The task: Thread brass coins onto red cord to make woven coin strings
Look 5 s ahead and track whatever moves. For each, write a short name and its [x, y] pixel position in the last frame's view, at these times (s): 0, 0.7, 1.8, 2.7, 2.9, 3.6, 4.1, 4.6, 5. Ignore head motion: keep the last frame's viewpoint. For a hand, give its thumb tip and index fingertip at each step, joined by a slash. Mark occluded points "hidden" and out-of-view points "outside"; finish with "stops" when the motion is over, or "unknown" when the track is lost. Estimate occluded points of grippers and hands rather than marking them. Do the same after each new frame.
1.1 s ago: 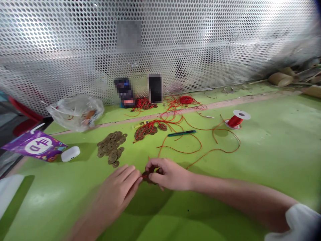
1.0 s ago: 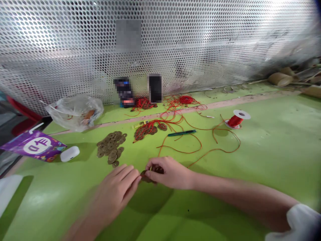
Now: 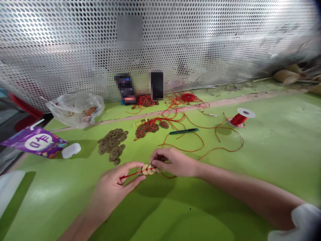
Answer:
right hand: [153, 165]/[152, 166] [147, 178]/[147, 165] [150, 175]/[146, 165] [149, 181]/[149, 166] [150, 177]/[147, 162] [156, 176]/[149, 164] [150, 179]/[148, 167] [152, 173]/[147, 168] [151, 176]/[148, 167]

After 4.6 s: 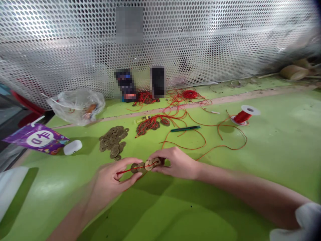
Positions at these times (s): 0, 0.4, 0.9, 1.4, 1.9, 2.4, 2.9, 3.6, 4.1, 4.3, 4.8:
brass coin string on red cord: [148, 165] [148, 165] [148, 169] [148, 167] [149, 167] [150, 168] [149, 170] [141, 176] [133, 180] [131, 181] [130, 176]
left hand: [141, 172]/[141, 165] [141, 173]/[141, 165] [142, 174]/[143, 168] [144, 173]/[142, 168] [144, 174]/[142, 169] [146, 175]/[144, 168] [138, 167]/[136, 169] [136, 171]/[131, 175] [130, 170]/[126, 174] [128, 171]/[124, 173] [126, 173]/[121, 173]
right hand: [153, 171]/[148, 165] [152, 173]/[149, 164] [147, 181]/[150, 167] [155, 173]/[147, 167] [152, 177]/[146, 167] [153, 176]/[148, 166] [151, 177]/[147, 169] [132, 191]/[134, 175] [127, 192]/[128, 175] [123, 198]/[124, 172] [121, 192]/[120, 178]

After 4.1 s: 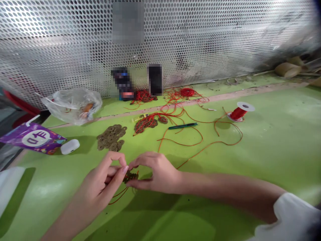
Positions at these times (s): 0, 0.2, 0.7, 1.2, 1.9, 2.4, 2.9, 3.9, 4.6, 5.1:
brass coin string on red cord: [131, 177] [129, 177] [129, 171] [126, 172] [128, 179] [130, 175] [131, 176] [133, 168] [134, 167] [136, 169]
left hand: [127, 166]/[124, 171] [126, 167]/[122, 170] [123, 169]/[119, 170] [123, 165]/[120, 168] [125, 171]/[127, 166] [119, 186]/[128, 172] [120, 186]/[130, 172] [128, 175]/[130, 171] [128, 173]/[129, 169] [129, 173]/[130, 166]
right hand: [125, 189]/[126, 172] [121, 195]/[122, 169] [119, 188]/[118, 175] [125, 182]/[121, 181] [129, 167]/[120, 184] [134, 176]/[124, 180] [138, 175]/[123, 176] [138, 180]/[135, 167] [137, 177]/[139, 165] [137, 176]/[140, 165]

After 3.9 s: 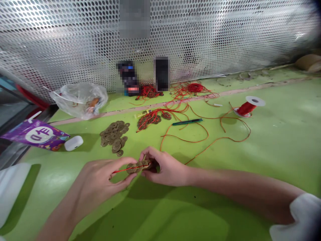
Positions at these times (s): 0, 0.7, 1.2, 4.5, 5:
brass coin string on red cord: [140, 165] [141, 164] [143, 165] [152, 135] [152, 135]
long red cord: [223, 138] [223, 138] [223, 138] [223, 138] [208, 140]
right hand: [144, 177]/[141, 163] [143, 173]/[145, 161] [143, 172]/[146, 161] [283, 226]/[265, 209] [236, 135]/[234, 136]

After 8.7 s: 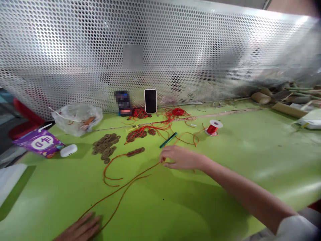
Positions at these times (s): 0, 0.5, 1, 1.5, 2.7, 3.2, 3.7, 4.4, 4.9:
long red cord: [128, 183] [125, 184] [121, 184] [129, 178] [112, 189] [115, 188] [115, 184] [120, 179] [120, 177]
green utility knife: [169, 140] [169, 140] [172, 133] [181, 130] [177, 128] [175, 131] [175, 134] [175, 133] [182, 130]
right hand: [163, 164]/[161, 163] [175, 140]/[170, 138] [173, 137]/[171, 137] [181, 133]/[179, 132] [181, 135]/[177, 137] [178, 133]/[181, 142] [173, 137]/[176, 145] [167, 152]/[174, 149] [171, 145]/[181, 145]

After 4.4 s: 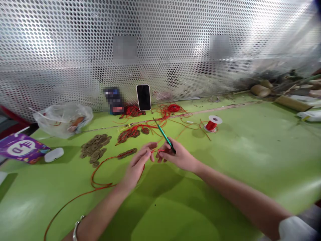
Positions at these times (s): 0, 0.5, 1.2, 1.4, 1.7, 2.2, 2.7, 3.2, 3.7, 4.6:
long red cord: [103, 189] [102, 187] [92, 191] [94, 190] [94, 189] [96, 189] [96, 187] [96, 187] [106, 185] [83, 195]
green utility knife: [165, 136] [171, 133] [159, 155] [161, 154] [163, 154] [166, 144] [166, 145] [183, 134] [187, 135] [177, 149]
left hand: [151, 152]/[153, 163] [155, 152]/[158, 159] [141, 146]/[143, 152] [141, 147]/[144, 152] [144, 149]/[147, 153] [154, 153]/[153, 161] [145, 141]/[145, 151] [145, 145]/[149, 152] [160, 156]/[164, 156] [126, 183]/[132, 187]
right hand: [158, 155]/[167, 151] [162, 148]/[174, 146] [165, 158]/[171, 177] [165, 157]/[169, 174] [166, 155]/[170, 171] [170, 149]/[173, 164] [170, 155]/[170, 170] [179, 145]/[181, 155] [172, 148]/[180, 150] [136, 168]/[142, 170]

